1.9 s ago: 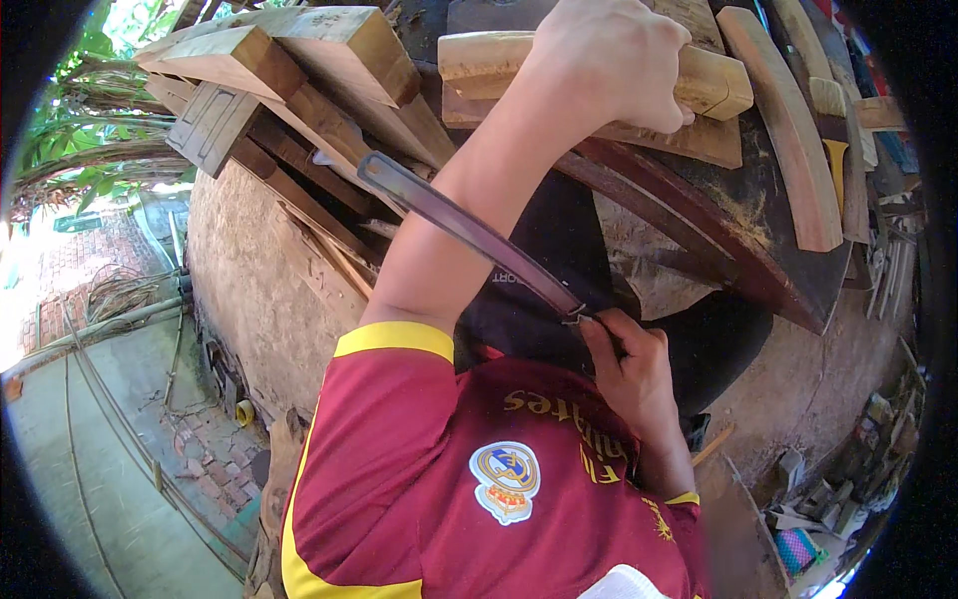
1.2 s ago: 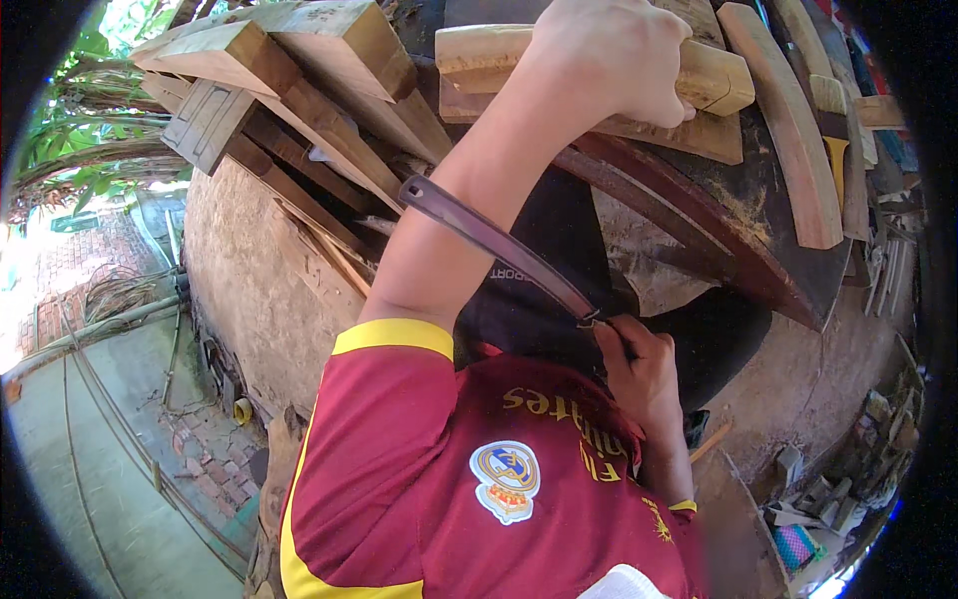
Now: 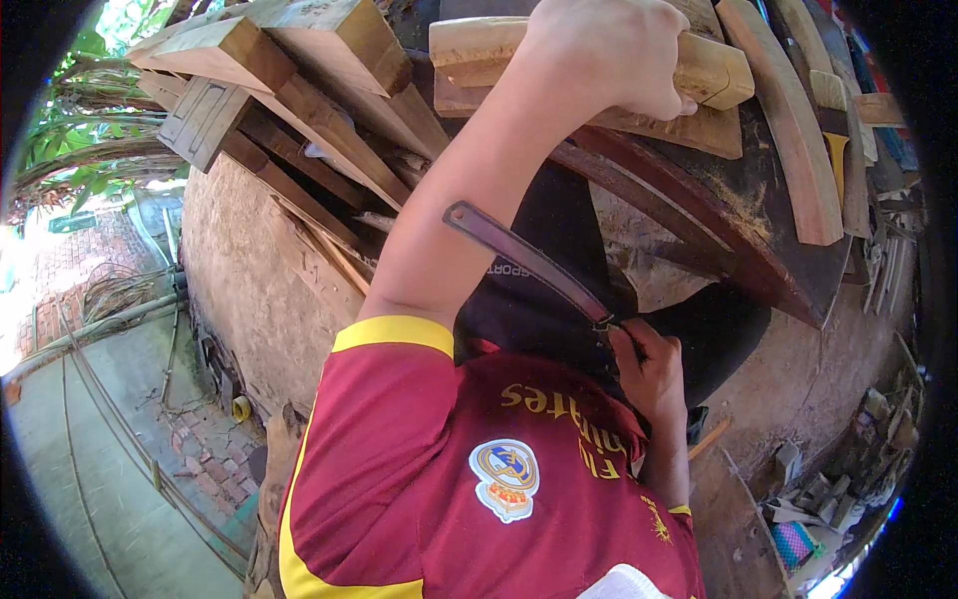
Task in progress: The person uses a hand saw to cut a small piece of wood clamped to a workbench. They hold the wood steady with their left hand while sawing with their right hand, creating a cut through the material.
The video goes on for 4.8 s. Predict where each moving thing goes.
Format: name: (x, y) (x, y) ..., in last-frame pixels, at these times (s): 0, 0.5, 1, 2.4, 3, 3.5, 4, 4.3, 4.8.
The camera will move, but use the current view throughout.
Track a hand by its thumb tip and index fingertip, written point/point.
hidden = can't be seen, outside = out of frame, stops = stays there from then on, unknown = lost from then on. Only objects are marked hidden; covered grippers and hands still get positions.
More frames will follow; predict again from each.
hand saw with black handle: (561, 283) (586, 311) (624, 318) (714, 183) (729, 154) (733, 137) (731, 134) (733, 140) (708, 136)
left hand: (679, 98)/(658, 44) (683, 100)/(659, 43) (679, 98)/(657, 41) (688, 96)/(652, 42) (677, 108)/(650, 63) (675, 87)/(653, 47) (674, 85)/(650, 49) (677, 91)/(654, 50) (673, 114)/(663, 41)
right hand: (612, 332)/(617, 339) (635, 348)/(640, 363) (655, 360)/(665, 375) (684, 284)/(718, 243) (687, 256)/(722, 219) (700, 237)/(730, 199) (695, 237)/(726, 199) (690, 240)/(718, 205) (672, 237)/(710, 185)

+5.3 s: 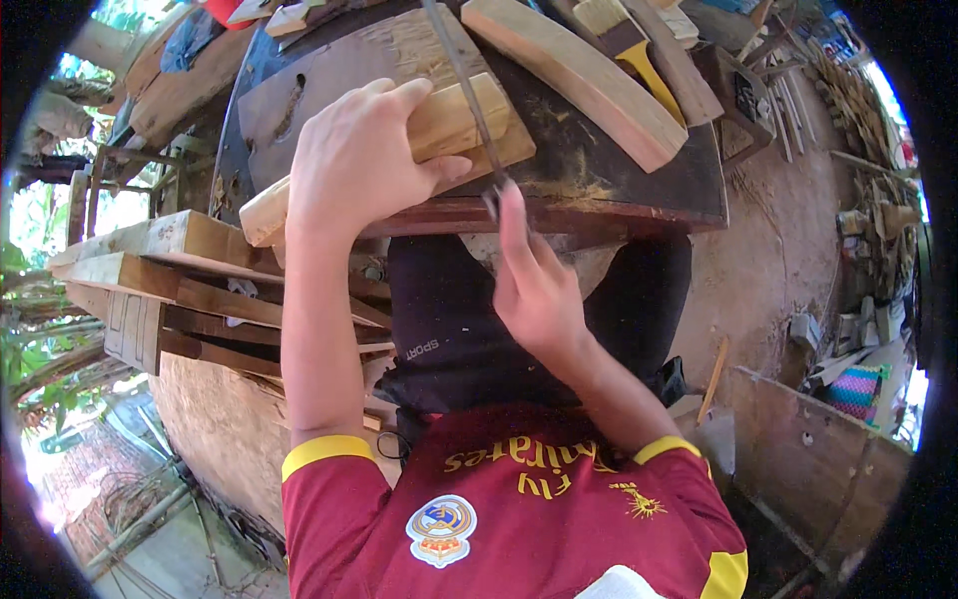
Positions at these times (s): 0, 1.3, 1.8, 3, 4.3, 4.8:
hand saw with black handle: (488, 142) (480, 207) (472, 142) (436, 134) (522, 260) (511, 241)
left hand: (456, 163)/(413, 93) (450, 157)/(395, 83) (449, 157)/(399, 85) (432, 162)/(404, 99) (441, 156)/(408, 109) (443, 156)/(405, 114)
right hand: (506, 262)/(511, 196) (484, 282)/(500, 269) (491, 223)/(504, 223) (465, 233)/(481, 231) (531, 331)/(541, 326) (523, 319)/(533, 299)

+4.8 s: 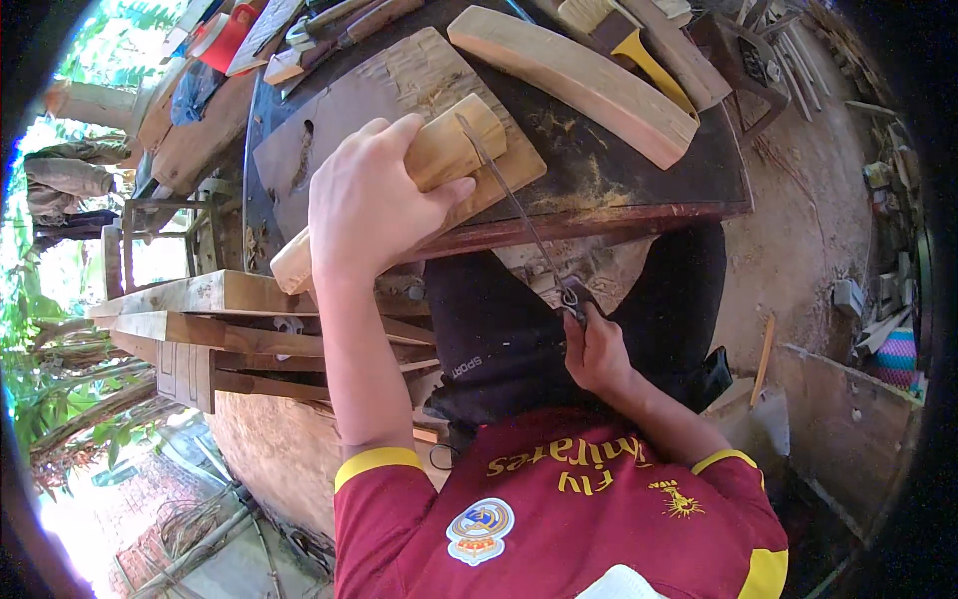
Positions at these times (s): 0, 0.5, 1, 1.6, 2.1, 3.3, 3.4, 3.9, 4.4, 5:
hand saw with black handle: (542, 250) (482, 159) (501, 144) (546, 181) (523, 199) (549, 228) (536, 218) (509, 210) (522, 230) (527, 239)
pale wood block with saw cut: (388, 186) (387, 185) (394, 188) (390, 181) (356, 199) (371, 194) (362, 187) (380, 176) stops
left hand: (458, 182)/(414, 146) (455, 182)/(414, 135) (464, 183)/(419, 122) (453, 153)/(411, 118) (426, 177)/(378, 138) (437, 173)/(395, 126) (412, 145)/(388, 117) (379, 86)/(362, 97) (385, 98)/(365, 105) (386, 95)/(372, 104)
right hand: (562, 326)/(570, 305) (507, 244)/(524, 243) (520, 236)/(528, 227) (544, 256)/(552, 255) (548, 273)/(546, 269) (555, 301)/(560, 298) (551, 297)/(553, 295) (552, 302)/(533, 243) (551, 309)/(540, 263) (555, 315)/(549, 270)

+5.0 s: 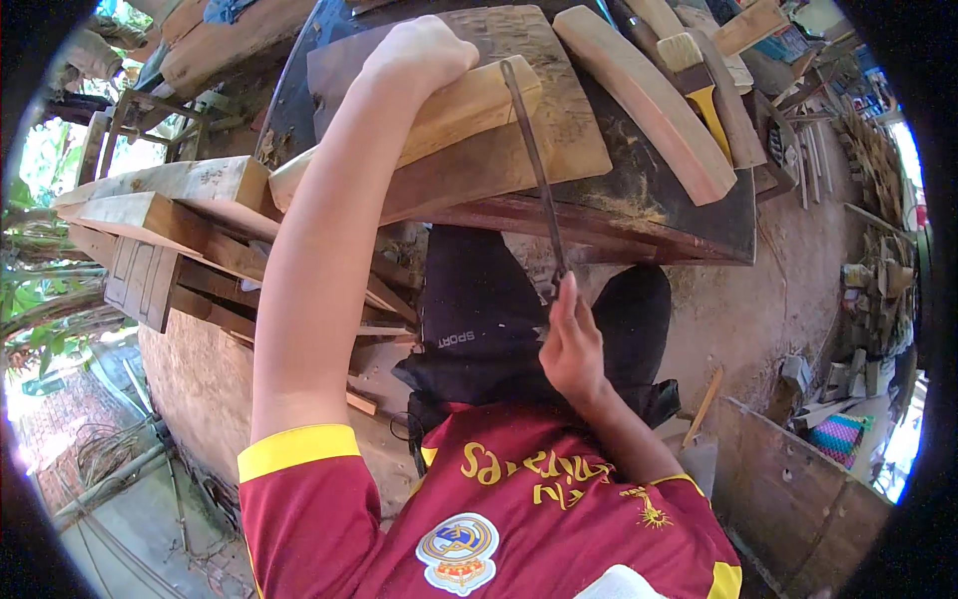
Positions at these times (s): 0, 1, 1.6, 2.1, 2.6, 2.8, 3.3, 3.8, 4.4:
hand saw with black handle: (552, 228) (555, 219) (530, 136) (534, 196) (542, 193) (537, 163) (555, 179) (613, 143) (366, 215)
pale wood block with saw cut: (416, 127) (421, 129) (411, 128) (403, 129) (401, 128) (407, 130) (432, 131) (453, 123) (473, 112)
left hand: (460, 50)/(438, 53) (462, 55)/(434, 62) (516, 58)/(521, 69) (526, 51)/(521, 83) (508, 49)/(478, 53) (504, 55)/(483, 57) (465, 49)/(448, 42) (486, 43)/(473, 33) (496, 42)/(480, 31)
right hand: (555, 308)/(569, 262) (551, 290)/(556, 243) (542, 237)/(549, 160) (528, 291)/(544, 234) (546, 284)/(559, 229) (545, 268)/(555, 199) (553, 279)/(569, 222) (571, 253)/(597, 200) (520, 264)/(414, 226)

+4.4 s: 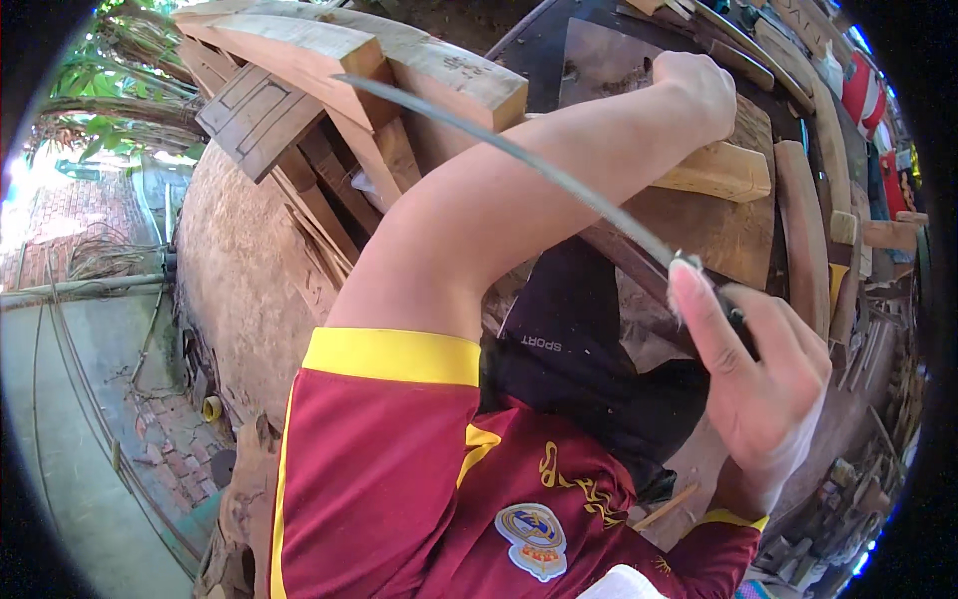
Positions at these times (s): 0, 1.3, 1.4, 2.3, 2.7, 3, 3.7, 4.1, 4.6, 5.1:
hand saw with black handle: (617, 219) (708, 146) (599, 132) (785, 226) (741, 280) (713, 270) (720, 241) (730, 239) (754, 185) (746, 231)
pale wood block with saw cut: (663, 160) (671, 156) (669, 152) (663, 156) (622, 147) (618, 146) (617, 148) (636, 165) (651, 161) (654, 163)
left hand: (717, 118)/(705, 98) (718, 116)/(709, 101) (717, 115)/(708, 101) (712, 117)/(703, 101) (735, 114)/(709, 112) (693, 102)/(667, 84) (683, 104)/(667, 88) (697, 106)/(678, 93) (703, 112)/(692, 103) (704, 114)/(693, 105)
right hand: (705, 337)/(677, 267) (719, 237)/(719, 176) (661, 227)/(647, 170) (749, 313)/(780, 263) (710, 356)/(741, 315) (681, 360)/(724, 309) (680, 333)/(729, 280) (691, 325)/(734, 277) (726, 273)/(758, 222) (705, 315)/(736, 277)

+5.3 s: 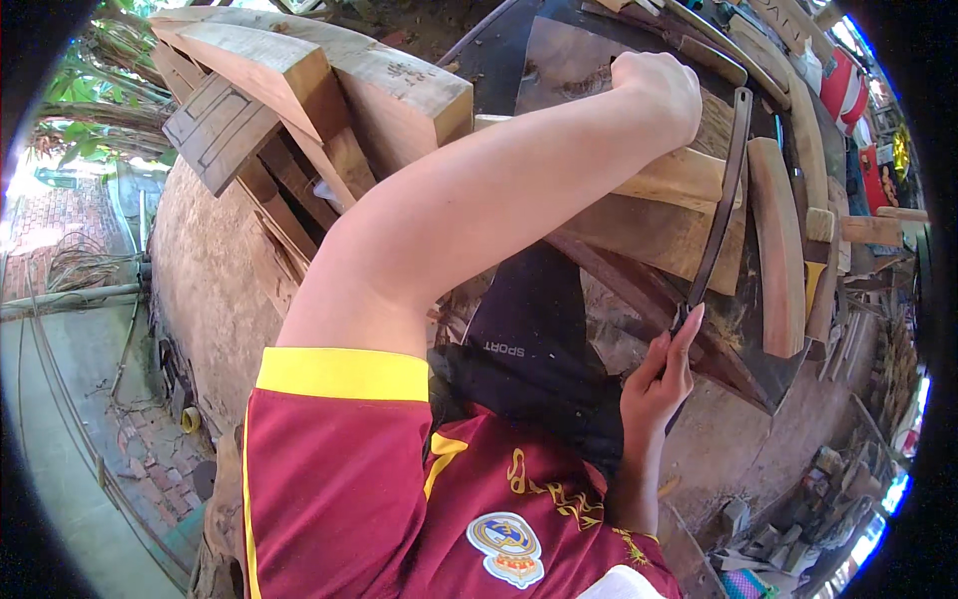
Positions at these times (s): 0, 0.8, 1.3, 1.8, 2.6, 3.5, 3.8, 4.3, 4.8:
hand saw with black handle: (709, 258) (711, 204) (690, 236) (675, 297) (664, 305) (694, 333) (718, 276) (708, 342) (728, 212)
pale wood block with saw cut: (620, 162) (600, 161) (591, 164) (588, 158) (605, 155) (616, 184) (619, 185) (618, 194) (619, 194)
left hand: (674, 110)/(662, 100) (670, 108)/(653, 90) (656, 105)/(641, 87) (651, 103)/(636, 83) (680, 141)/(638, 122) (660, 214)/(678, 148) (667, 212)/(681, 150) (664, 220)/(686, 159) (671, 222)/(690, 159)
right hand: (665, 337)/(698, 305) (675, 301)/(718, 241) (653, 328)/(692, 280) (629, 386)/(671, 340) (628, 397)/(671, 352) (645, 431)/(701, 381) (678, 380)/(730, 314) (673, 436)/(716, 384) (707, 316)/(743, 245)

